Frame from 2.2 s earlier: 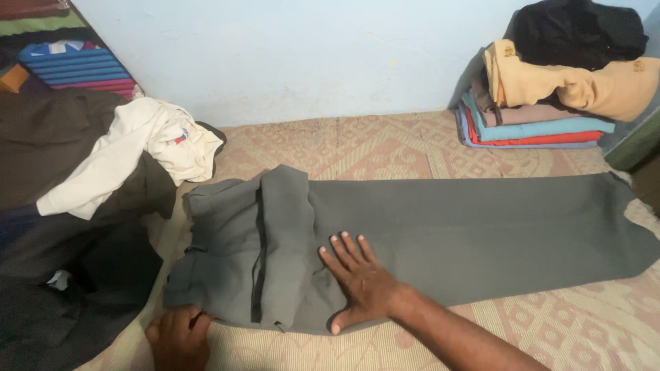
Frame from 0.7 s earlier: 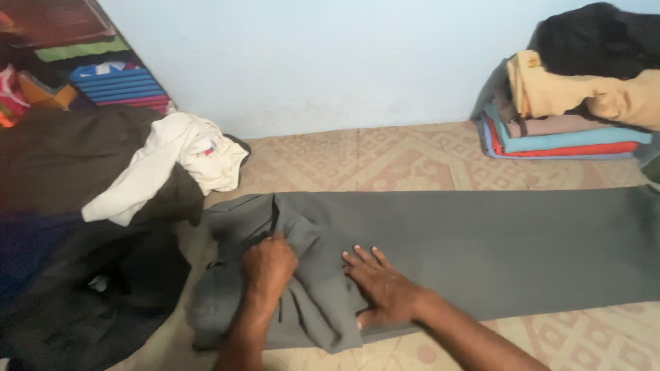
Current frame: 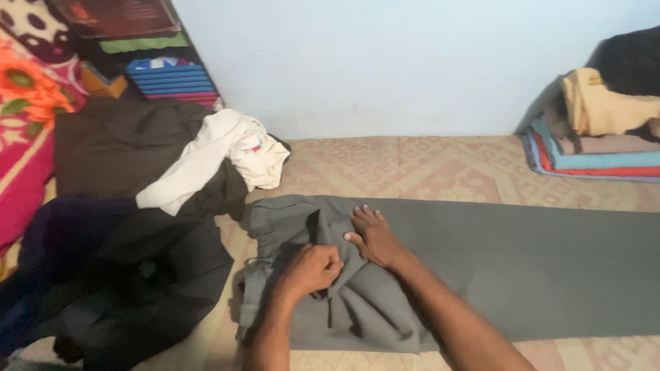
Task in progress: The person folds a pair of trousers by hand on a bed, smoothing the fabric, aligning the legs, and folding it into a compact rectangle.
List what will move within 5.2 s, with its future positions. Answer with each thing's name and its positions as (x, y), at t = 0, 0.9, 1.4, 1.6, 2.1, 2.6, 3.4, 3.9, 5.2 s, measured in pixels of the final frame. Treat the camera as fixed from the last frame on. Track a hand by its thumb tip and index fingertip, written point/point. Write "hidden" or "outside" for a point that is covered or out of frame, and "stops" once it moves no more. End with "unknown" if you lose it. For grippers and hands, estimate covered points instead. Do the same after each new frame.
grey trousers: (459, 273) (451, 273) (450, 275) (449, 272) (451, 274) (452, 273) (455, 273) (474, 277) (487, 279)
left hand: (340, 264)/(332, 263) (260, 186)/(255, 191) (260, 211)/(255, 190) (252, 216)/(253, 202) (261, 204)/(270, 204) (272, 216)/(270, 193) (346, 225)/(341, 202) (343, 225)/(333, 204) (335, 260)/(335, 265)
right hand: (346, 237)/(352, 212) (349, 246)/(356, 208) (347, 250)/(354, 205) (346, 248)/(353, 206) (345, 250)/(352, 206) (346, 244)/(349, 208) (347, 250)/(350, 211) (370, 258)/(371, 219) (407, 317)/(405, 253)

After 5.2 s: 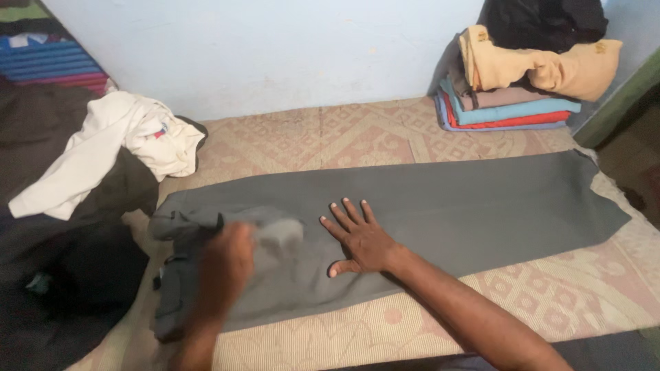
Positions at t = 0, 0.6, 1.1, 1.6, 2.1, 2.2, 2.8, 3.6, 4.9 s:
grey trousers: (397, 229) (396, 230) (391, 226) (383, 233) (385, 227) (384, 224) (383, 228) stops
left hand: (250, 234)/(251, 239) (299, 208)/(304, 204) (285, 206)/(288, 202) stops
right hand: (330, 277)/(326, 217) (315, 330)/(313, 257) (325, 265)/(328, 218) (439, 215)/(437, 176) (608, 185)/(614, 192) (609, 185)/(615, 190) (568, 195)/(594, 188) (571, 198)/(589, 189) (603, 194)/(622, 198)

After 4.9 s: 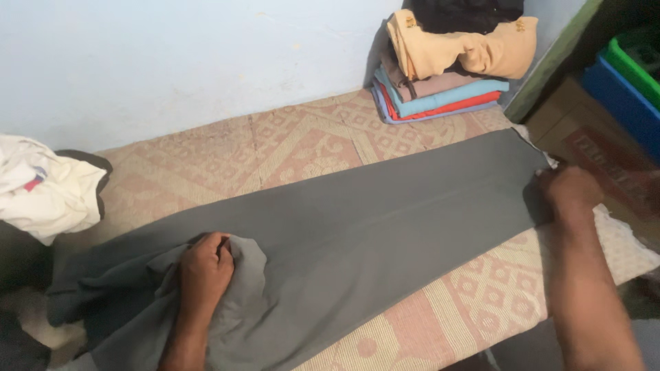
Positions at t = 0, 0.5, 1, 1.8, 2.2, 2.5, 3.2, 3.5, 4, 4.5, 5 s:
grey trousers: (340, 247) (339, 248) (339, 248) (325, 253) (330, 250) (333, 252) (342, 246) (337, 245) (344, 257) stops
left hand: (224, 244)/(226, 238) (225, 244)/(228, 238) (225, 244)/(228, 238) (169, 302)/(154, 293) (165, 291)/(134, 264) (162, 250)/(153, 250) (213, 286)/(152, 264) (239, 277)/(204, 227) (206, 285)/(167, 287) (233, 269)/(214, 261) (321, 254)/(319, 219)
right hand: (542, 170)/(557, 171) (550, 174)/(568, 166) (443, 202)/(442, 167) (344, 241)/(347, 189) (297, 283)/(259, 254) (294, 311)/(265, 261) (303, 311)/(270, 264) (319, 314)/(276, 275) (342, 261)/(333, 203) (328, 236)/(331, 205) (335, 190)/(338, 194)

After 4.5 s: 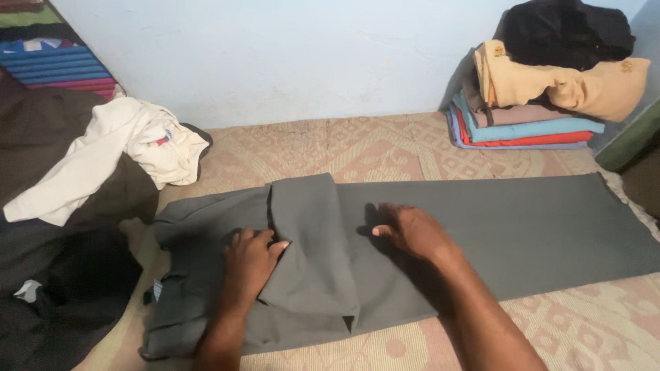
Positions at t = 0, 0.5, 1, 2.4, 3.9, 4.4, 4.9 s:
left hand: (287, 243)/(272, 233) (369, 242)/(372, 213) (322, 241)/(311, 235) (325, 243)/(310, 230) (395, 315)/(390, 310) (372, 325)/(373, 314) (376, 344)/(368, 328)
right hand: (376, 233)/(383, 207) (391, 194)/(391, 201) (354, 240)/(372, 218) (444, 206)/(450, 196) (626, 237)/(644, 229) unknown

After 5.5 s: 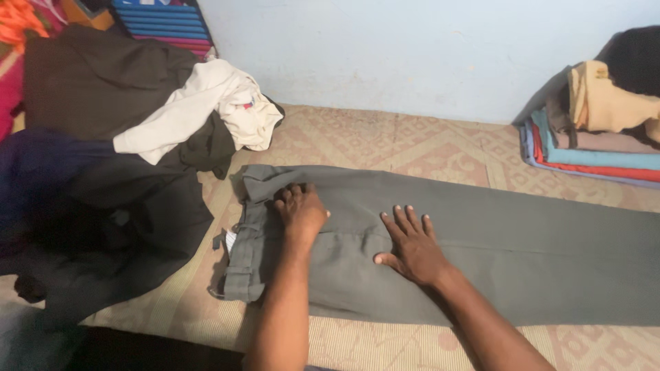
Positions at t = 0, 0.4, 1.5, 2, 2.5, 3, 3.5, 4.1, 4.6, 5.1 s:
grey trousers: (443, 250) (449, 252) (446, 253) (440, 252) (435, 253) (438, 252) (458, 258) (468, 261) (459, 259) (459, 261)
left hand: (326, 212)/(308, 185) (328, 211)/(306, 180) (261, 167)/(260, 157) (272, 177)/(248, 153) (245, 293)/(232, 290) (201, 280)/(198, 274) (263, 224)/(237, 218) (256, 210)/(242, 215) (242, 211)/(232, 213) (247, 213)/(239, 216)
right hand: (375, 262)/(387, 215) (360, 306)/(364, 233) (352, 322)/(350, 247) (354, 318)/(352, 245) (362, 329)/(353, 249) (359, 332)/(352, 248) (359, 328)/(352, 249) (364, 315)/(361, 240) (394, 305)/(395, 232) (392, 309)/(394, 234)

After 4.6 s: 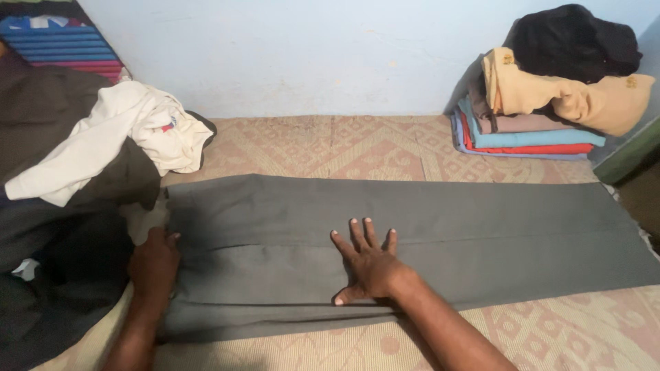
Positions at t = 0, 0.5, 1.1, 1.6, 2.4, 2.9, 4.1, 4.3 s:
grey trousers: (402, 249) (403, 251) (326, 262) (394, 261) (392, 258) (414, 253) (404, 246) (405, 245)
left hand: (177, 234)/(167, 238) (183, 235)/(175, 240) (89, 245)/(75, 257) (281, 205)/(276, 191) (260, 200)/(262, 205) (273, 194)/(269, 200) (291, 201)/(291, 193) (291, 202)/(291, 193)
right hand: (339, 309)/(337, 233) (338, 312)/(336, 235) (315, 327)/(304, 254) (350, 246)/(351, 210) (400, 218)/(403, 201) (465, 208)/(472, 185) (297, 343)/(282, 319) (295, 336)/(282, 318)

